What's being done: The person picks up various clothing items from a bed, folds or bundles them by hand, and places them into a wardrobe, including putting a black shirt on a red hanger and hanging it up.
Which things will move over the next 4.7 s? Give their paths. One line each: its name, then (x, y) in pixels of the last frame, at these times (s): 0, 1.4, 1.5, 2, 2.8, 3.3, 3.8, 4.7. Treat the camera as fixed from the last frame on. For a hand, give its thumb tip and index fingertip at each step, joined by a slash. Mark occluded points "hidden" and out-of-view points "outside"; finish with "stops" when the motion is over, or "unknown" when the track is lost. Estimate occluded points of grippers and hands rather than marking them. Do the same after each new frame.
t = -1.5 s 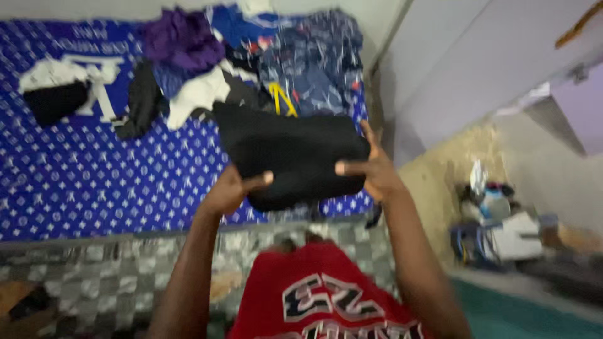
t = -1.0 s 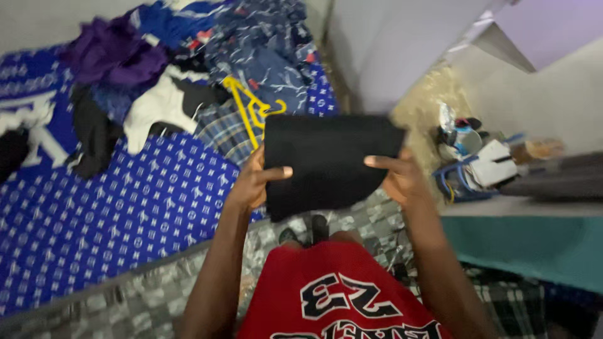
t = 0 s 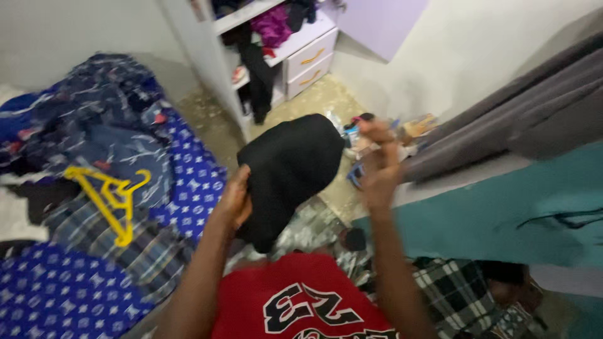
folded black garment: (287, 174) outside outside outside outside outside hidden hidden
left hand: (248, 164)/(269, 161) outside outside outside outside outside (239, 144)/(216, 132) outside/(30, 332)
right hand: (353, 145)/(367, 125) outside outside outside outside outside (217, 22)/(200, 37) (79, 175)/(78, 178)

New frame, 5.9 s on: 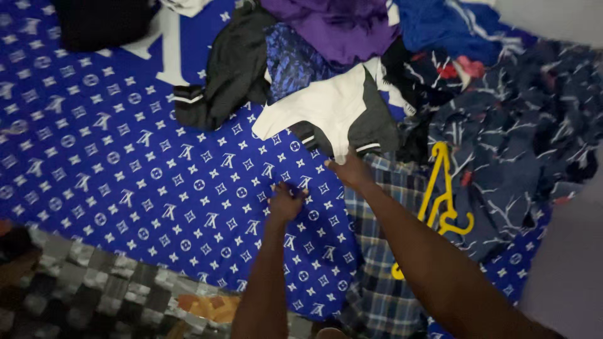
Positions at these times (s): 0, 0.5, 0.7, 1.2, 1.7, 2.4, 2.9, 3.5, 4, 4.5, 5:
small white garment: (322, 108) (314, 185) (313, 256) outside outside outside outside outside outside outside hidden
blue patterned shorts: (293, 62) (301, 116) (292, 183) stops
left hand: (305, 189)/(289, 184) (269, 194)/(281, 190) (298, 225)/(305, 215) outside outside outside outside outside outside outside unknown
right hand: (331, 161)/(353, 144) (319, 253)/(317, 250) (302, 312)/(300, 296) outside/(375, 313) outside outside outside outside outside outside outside

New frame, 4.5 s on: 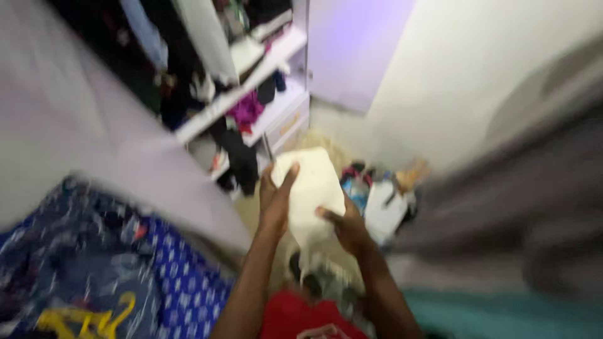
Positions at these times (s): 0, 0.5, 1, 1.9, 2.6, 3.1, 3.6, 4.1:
small white garment: (309, 193) (265, 51) outside outside hidden hidden hidden hidden
left hand: (293, 171)/(284, 164) (241, 29)/(253, 31) outside outside (113, 274)/(121, 259) outside outside outside
right hand: (328, 203)/(321, 187) (286, 97)/(297, 69) outside outside (151, 148)/(138, 149) outside outside outside

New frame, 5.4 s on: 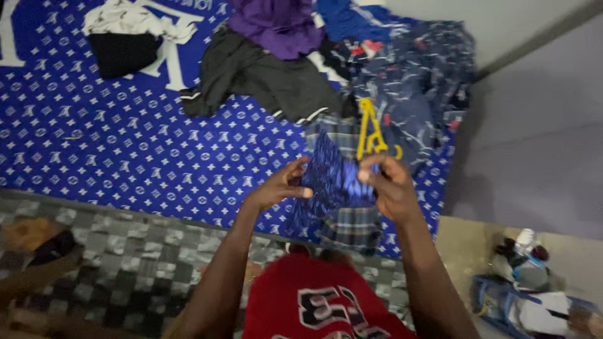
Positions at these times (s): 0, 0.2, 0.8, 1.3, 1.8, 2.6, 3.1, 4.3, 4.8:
blue patterned shorts: (330, 184) (350, 201) (365, 214) (354, 245) (390, 261) (546, 326) outside outside hidden
left hand: (309, 191)/(304, 160) (328, 187)/(332, 180) (342, 224)/(339, 208) (335, 240)/(330, 200) (356, 238)/(358, 227) (561, 318)/(562, 269) outside outside unknown
right hand: (364, 172)/(364, 161) (409, 179)/(411, 151) (431, 224)/(444, 176) (401, 258)/(406, 225) (440, 300)/(449, 290) outside outside outside unknown

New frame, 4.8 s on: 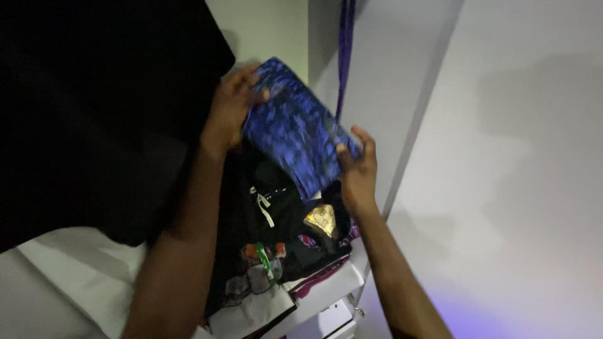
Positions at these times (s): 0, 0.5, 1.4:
blue patterned shorts: (297, 127) (275, 93) (302, 123)
left hand: (257, 92)/(252, 71) (279, 84)/(258, 72) (234, 317)/(232, 300)
right hand: (337, 147)/(350, 133) (293, 100)/(295, 90) (274, 293)/(264, 288)

